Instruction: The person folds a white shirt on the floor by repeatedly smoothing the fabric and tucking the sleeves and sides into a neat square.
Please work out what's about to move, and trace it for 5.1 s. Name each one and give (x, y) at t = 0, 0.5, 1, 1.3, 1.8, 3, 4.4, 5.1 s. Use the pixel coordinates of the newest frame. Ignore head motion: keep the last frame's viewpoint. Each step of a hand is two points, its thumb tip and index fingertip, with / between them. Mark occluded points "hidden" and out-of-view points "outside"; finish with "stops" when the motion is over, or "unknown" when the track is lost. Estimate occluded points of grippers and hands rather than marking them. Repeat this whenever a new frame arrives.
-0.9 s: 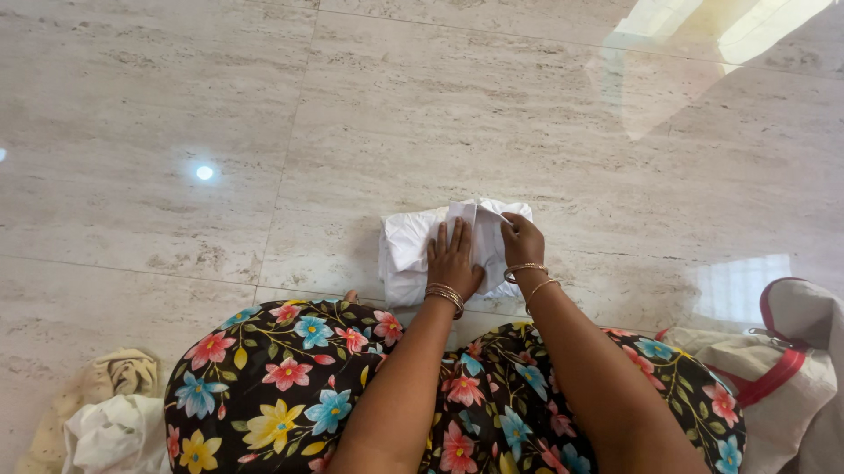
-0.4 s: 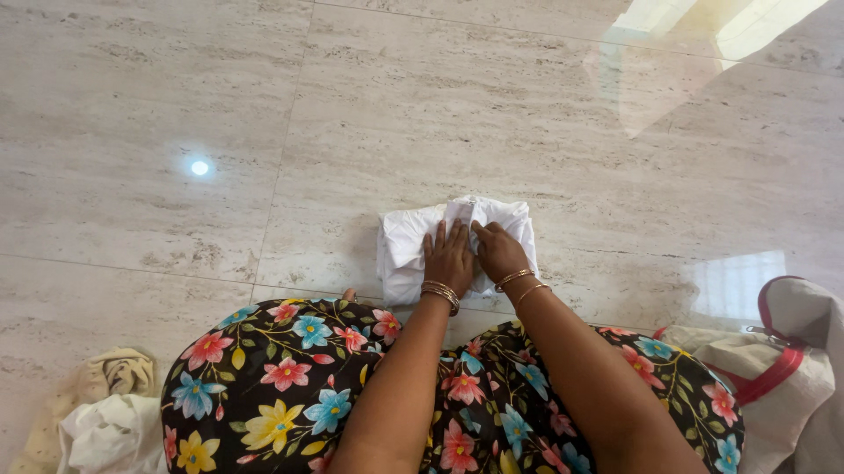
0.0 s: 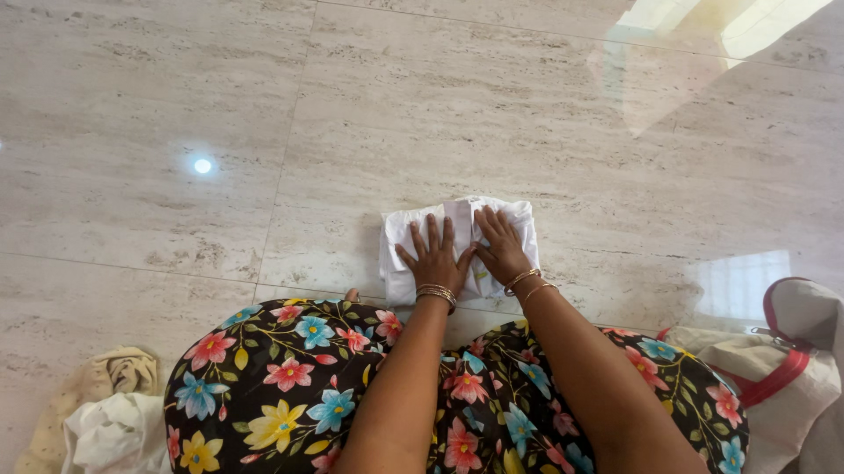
white collared shirt: (459, 249) (459, 248) (460, 246) (457, 244) (450, 245) (448, 245) (462, 247) (462, 220)
left hand: (475, 247)/(447, 217) (464, 245)/(447, 218) (460, 239)/(439, 213) (437, 237)/(404, 215) (416, 211)/(395, 201) (433, 236)/(395, 217) (401, 238)/(374, 239) (407, 233)/(399, 223)
right hand: (474, 246)/(477, 212) (461, 242)/(478, 209) (477, 226)/(479, 206) (477, 223)/(488, 199) (491, 225)/(511, 235) (448, 229)/(458, 202) (521, 220)/(545, 215) (518, 226)/(525, 209)

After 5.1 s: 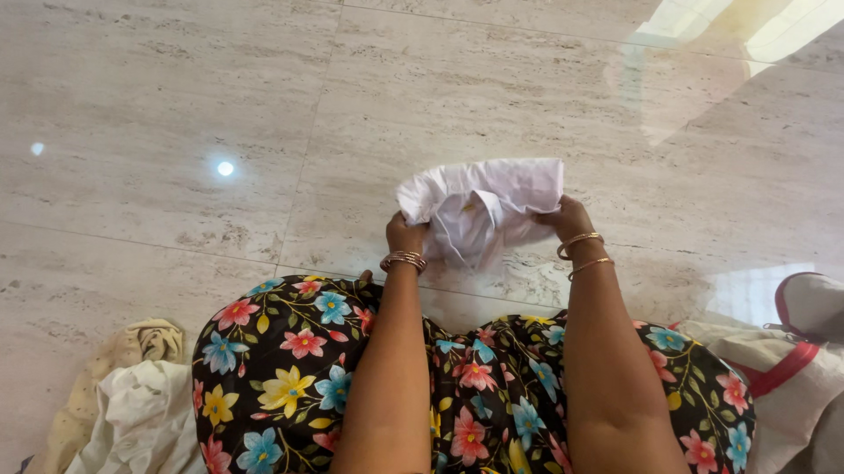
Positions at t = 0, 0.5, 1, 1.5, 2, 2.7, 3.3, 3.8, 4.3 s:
white collared shirt: (480, 211) (483, 236) (484, 242) (482, 240) (479, 192) (471, 197) (477, 239) stops
left hand: (427, 222)/(421, 213) (399, 208)/(399, 204) (467, 223)/(450, 202) (437, 215)/(403, 207) (416, 203)/(412, 189) (447, 215)/(439, 205) (446, 252)/(426, 222) (447, 237)/(435, 221) (434, 227)/(425, 224)
right hand: (534, 216)/(541, 201) (554, 199)/(548, 186) (468, 219)/(478, 192) (543, 204)/(561, 209) (551, 202)/(552, 182) (501, 207)/(495, 190) (510, 243)/(517, 222) (528, 222)/(532, 216) (514, 217)/(534, 199)

